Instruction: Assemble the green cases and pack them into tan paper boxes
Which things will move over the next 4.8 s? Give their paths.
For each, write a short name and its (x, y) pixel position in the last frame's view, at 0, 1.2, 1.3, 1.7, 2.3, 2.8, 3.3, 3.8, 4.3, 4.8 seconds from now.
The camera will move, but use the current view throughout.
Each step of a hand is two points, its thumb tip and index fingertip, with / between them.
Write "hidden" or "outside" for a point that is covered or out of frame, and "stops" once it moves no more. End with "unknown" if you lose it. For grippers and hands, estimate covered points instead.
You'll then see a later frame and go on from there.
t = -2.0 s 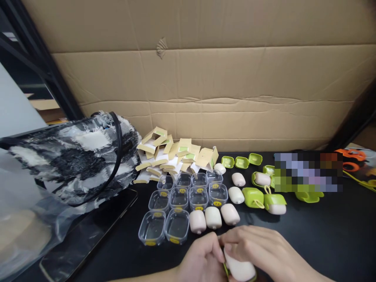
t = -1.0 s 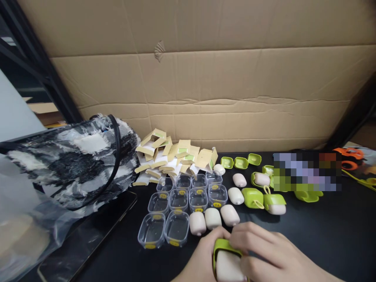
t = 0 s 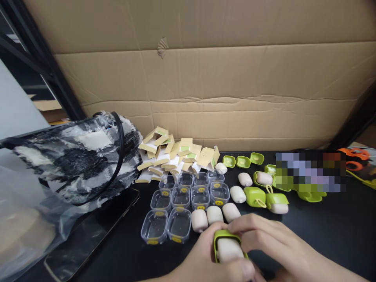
green plastic case: (223, 237) (225, 247) (226, 247) (222, 242) (219, 245) (230, 239) (247, 188) (234, 179) (236, 169) (236, 169)
pale pink rounded insert: (230, 251) (234, 276) (234, 276) (234, 246) (230, 242) (234, 251) (249, 180) (234, 173) hidden hidden
green plastic case: (243, 162) (243, 162) (243, 162) (243, 162) (243, 162) (243, 162) (243, 162) (243, 162) (245, 160) (242, 189)
left hand: (254, 272)/(239, 242) (242, 268)/(232, 246) (241, 266)/(233, 246) (260, 276)/(234, 217) (246, 263)/(232, 233) (250, 274)/(230, 223) outside/(239, 229) outside/(238, 232) outside/(243, 252) (254, 276)/(241, 229)
right hand: (247, 255)/(233, 254) (248, 273)/(235, 275) (247, 273)/(235, 275) (247, 250)/(248, 245) (244, 247)/(250, 247) (244, 273)/(230, 226) (244, 192)/(245, 173) (230, 177)/(234, 172) (240, 155)/(239, 150) (246, 174)/(246, 178)

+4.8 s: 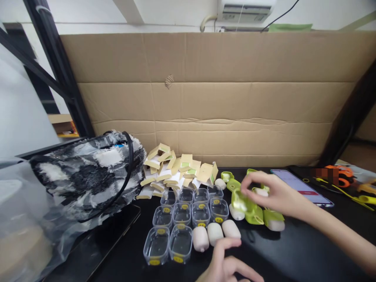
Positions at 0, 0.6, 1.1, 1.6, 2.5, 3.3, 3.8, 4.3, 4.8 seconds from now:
green plastic case: (239, 203) (245, 263) (249, 256) (232, 258) (225, 261) (229, 259) (221, 242) (227, 252) (223, 241)
white rounded insert: (236, 213) (236, 211) (246, 194) (251, 253) (239, 273) outside (225, 264) outside (229, 265)
left hand: outside/(242, 247) outside/(244, 269) (240, 267)/(249, 249) outside/(244, 251) (226, 268)/(236, 256) (234, 278)/(237, 268) (246, 275)/(236, 261) outside/(237, 267) outside/(233, 260)
right hand: (243, 190)/(244, 194) (240, 209)/(238, 201) (247, 200)/(237, 185) outside/(243, 242) outside/(224, 263) (241, 275)/(231, 276) (245, 279)/(240, 276) unknown

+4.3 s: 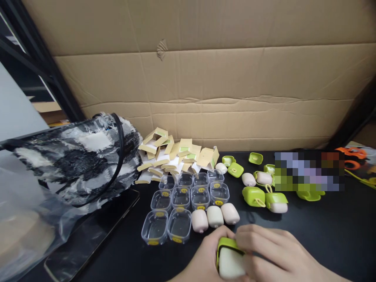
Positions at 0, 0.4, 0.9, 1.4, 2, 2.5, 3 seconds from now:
green plastic case: (226, 244) (222, 234) (223, 235) (219, 235) (234, 251) (247, 193) (239, 185)
white rounded insert: (231, 264) (228, 248) (230, 252) (227, 253) (234, 265) (253, 187) (232, 183)
left hand: outside/(235, 248) (257, 270)/(232, 242) outside/(238, 246) (239, 235)/(232, 240) outside/(240, 243) unknown

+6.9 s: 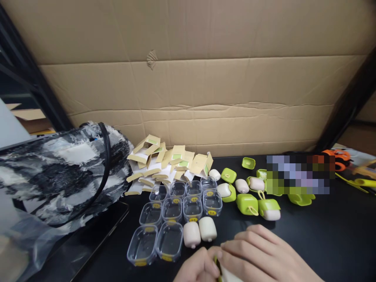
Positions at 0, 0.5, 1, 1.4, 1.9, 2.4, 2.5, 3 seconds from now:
green plastic case: hidden (219, 276) outside outside (213, 258) (216, 257) (217, 258) (219, 263)
pale pink rounded insert: (231, 276) outside outside outside (223, 278) (227, 274) (227, 275) (231, 270)

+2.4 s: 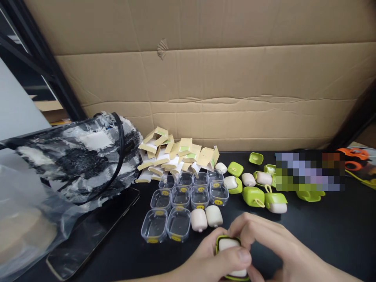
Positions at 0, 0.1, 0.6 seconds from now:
left hand: (247, 259)/(236, 249) (247, 258)/(237, 248) (254, 271)/(247, 254)
right hand: (252, 257)/(245, 258) (252, 259)/(243, 257) (250, 274)/(234, 258)

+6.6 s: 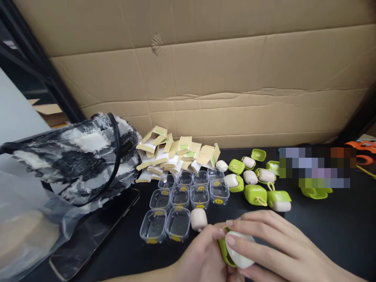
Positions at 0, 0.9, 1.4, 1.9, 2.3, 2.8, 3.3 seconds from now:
green plastic case: (226, 251) (226, 261) (228, 263) (226, 258) (221, 231) (221, 238) (225, 240)
white rounded insert: (240, 249) (237, 256) (243, 266) (232, 245) (225, 250) (225, 250) (231, 256)
left hand: (228, 228)/(240, 235) (219, 224)/(235, 237) (234, 253)/(229, 246) (224, 228)/(237, 246) (231, 230)/(233, 246) (247, 258)/(234, 250) (264, 274)/(237, 247)
right hand: (247, 265)/(226, 240) (235, 271)/(216, 237) (235, 267)/(227, 254) (237, 263)/(223, 230) (239, 262)/(235, 249) (243, 255)/(243, 262) (245, 259)/(247, 275)

